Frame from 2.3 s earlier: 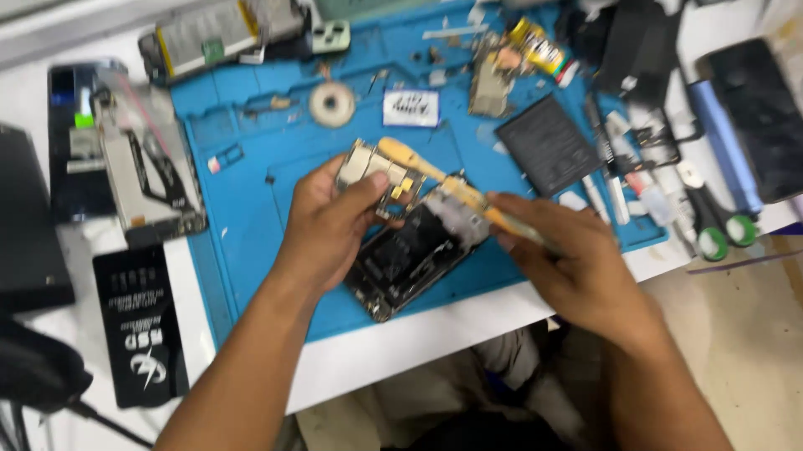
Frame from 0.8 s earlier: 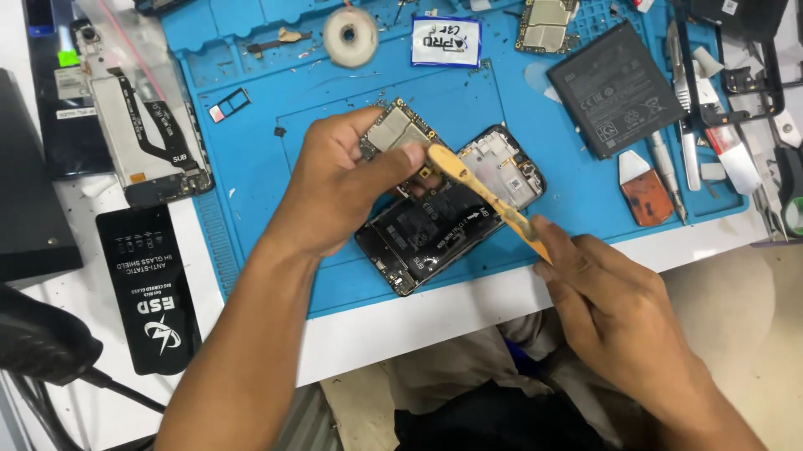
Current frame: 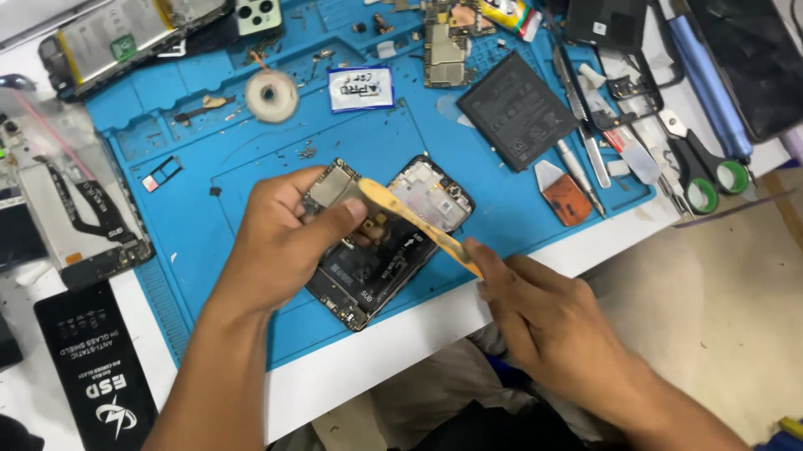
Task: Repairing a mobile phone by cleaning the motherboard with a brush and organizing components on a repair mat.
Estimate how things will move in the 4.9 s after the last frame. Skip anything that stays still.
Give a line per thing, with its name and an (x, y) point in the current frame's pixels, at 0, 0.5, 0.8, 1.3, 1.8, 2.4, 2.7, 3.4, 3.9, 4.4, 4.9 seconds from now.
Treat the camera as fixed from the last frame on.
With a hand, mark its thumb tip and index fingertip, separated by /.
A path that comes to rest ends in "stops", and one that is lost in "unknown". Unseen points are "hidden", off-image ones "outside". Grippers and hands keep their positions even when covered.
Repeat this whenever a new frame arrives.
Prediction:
phone motherboard with metal shields: (343, 198) (351, 204) (323, 182) (347, 196) (333, 181) (323, 188) (319, 190) (336, 203) (337, 200) (342, 207) (354, 220)
yellow toothbrush: (429, 231) (413, 208) (441, 230) (451, 216) (461, 212) (420, 236) (422, 237) (426, 229) (441, 228) (473, 238) (460, 226)
left hand: (364, 204)/(369, 207) (370, 204)/(382, 193) (333, 181)/(341, 182) (372, 213)/(354, 190) (347, 189)/(363, 193) (343, 202)/(354, 210) (341, 208)/(353, 210) (359, 220)/(380, 224) (358, 215)/(375, 218) (352, 219)/(367, 236) (359, 238)/(382, 243)
right hand: (493, 293)/(471, 247) (476, 275)/(458, 223) (504, 293)/(482, 245) (504, 285)/(501, 229) (512, 283)/(505, 226) (489, 295)/(458, 244) (485, 295)/(460, 246) (477, 292)/(463, 243) (492, 299)/(481, 249) (517, 319)/(516, 262) (494, 305)/(492, 252)

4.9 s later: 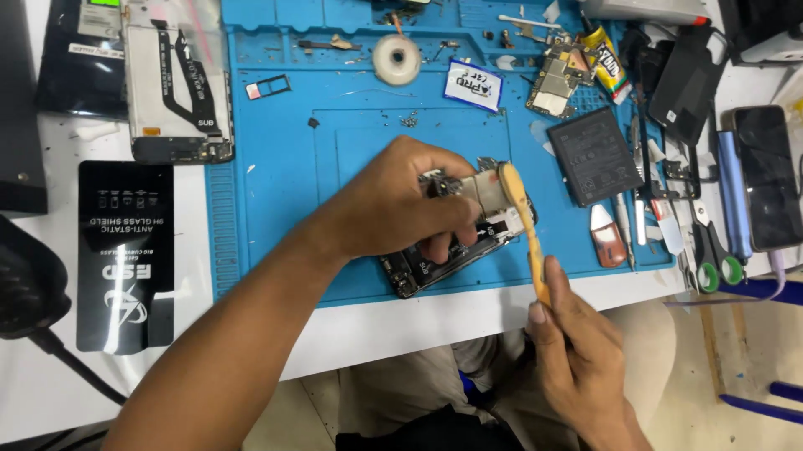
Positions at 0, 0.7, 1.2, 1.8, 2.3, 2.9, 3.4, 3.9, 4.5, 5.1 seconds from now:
phone motherboard with metal shields: (470, 192) (456, 182) (452, 132) (467, 141) (490, 168) (474, 150) (424, 92) (449, 136) (466, 164) (425, 127)
yellow toothbrush: (531, 234) (530, 236) (534, 243) (521, 209) (527, 209) (523, 231) (549, 219) (495, 205) (508, 195) (483, 167)
left hand: (476, 209)/(481, 222) (468, 200)/(450, 209) (462, 149)/(465, 148) (475, 162)/(489, 152) (503, 192)/(506, 187) (486, 175)/(490, 171) (431, 110)/(432, 104) (465, 160)/(471, 162) (473, 181)/(478, 176) (434, 141)/(443, 135)
right hand: (539, 312)/(556, 265) (552, 310)/(564, 267) (550, 320)/(565, 278) (537, 284)/(552, 246) (541, 282)/(558, 245) (541, 297)/(553, 263) (558, 294)/(582, 256) (522, 285)/(532, 235) (524, 270)/(542, 214) (517, 244)/(524, 182)

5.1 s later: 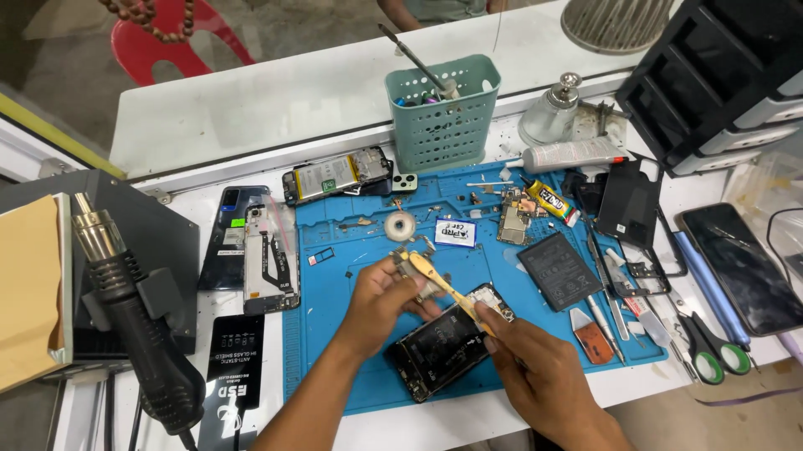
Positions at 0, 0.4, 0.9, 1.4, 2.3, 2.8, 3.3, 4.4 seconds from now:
phone motherboard with metal shields: (418, 271) (432, 277) (412, 260) (434, 270) (433, 273) (457, 293) (459, 298) (456, 302)
yellow toothbrush: (454, 294) (459, 295) (473, 300) (517, 316) (547, 336) (512, 331) (519, 318) (489, 307)
left hand: (424, 279)/(432, 273) (439, 285)/(447, 285) (419, 267)/(426, 266) (438, 279)/(445, 281) (438, 283)/(446, 283) (459, 307)/(469, 307) stops
right hand: (491, 347)/(482, 302) (492, 342)/(484, 299) (505, 347)/(496, 308) (546, 372)/(548, 333) (560, 397)/(572, 358) (535, 385)/(537, 349) (544, 368)/(542, 335) (519, 358)/(512, 324)

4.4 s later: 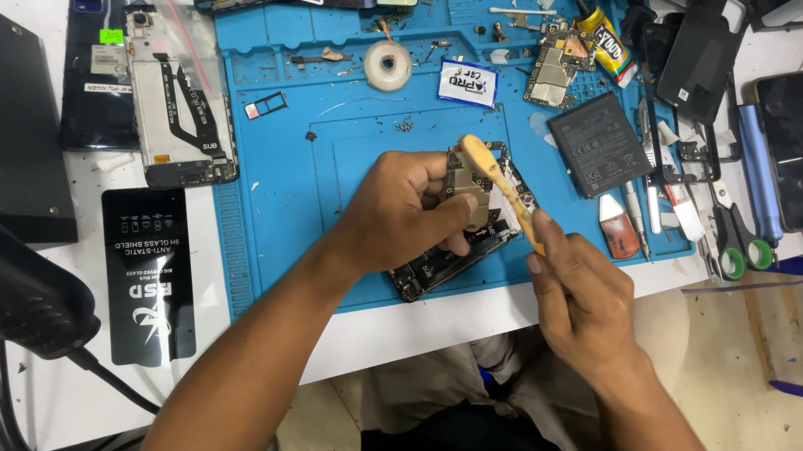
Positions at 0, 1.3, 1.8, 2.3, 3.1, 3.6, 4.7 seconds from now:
phone motherboard with metal shields: (473, 185) (464, 187) (469, 190) (479, 201) (549, 233) (562, 238) (548, 222)
yellow toothbrush: (509, 194) (522, 201) (523, 208) (540, 223) (609, 200) (627, 200) (622, 202)
left hand: (475, 199)/(488, 201) (466, 215)/(441, 216) (473, 218)/(457, 224) (477, 232)/(456, 234) (547, 257)/(545, 272) (544, 252)/(539, 286) (528, 235)/(543, 265)
right hand: (538, 259)/(543, 217) (544, 269)/(556, 222) (544, 278)/(557, 232) (554, 292)/(567, 243) (598, 276)/(599, 232) (606, 273)/(607, 236) (605, 278)/(606, 234)

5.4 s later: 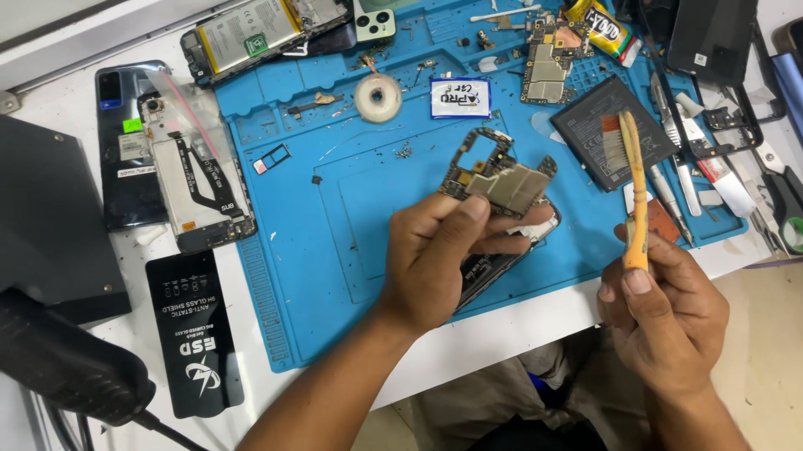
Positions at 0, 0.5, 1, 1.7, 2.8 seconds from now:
phone motherboard with metal shields: (498, 175) (436, 142) (461, 158) (474, 182) (475, 195)
yellow toothbrush: (639, 194) (637, 195) (596, 206) (560, 187) (562, 207)
left hand: (483, 203)/(523, 196) (422, 176)/(463, 177) (449, 184)/(473, 202) (485, 206)/(491, 202) (478, 212)/(486, 216)
right hand: (636, 274)/(626, 229) (631, 273)/(624, 230) (606, 283)/(599, 242) (591, 249)/(602, 203) (607, 262)/(604, 215)

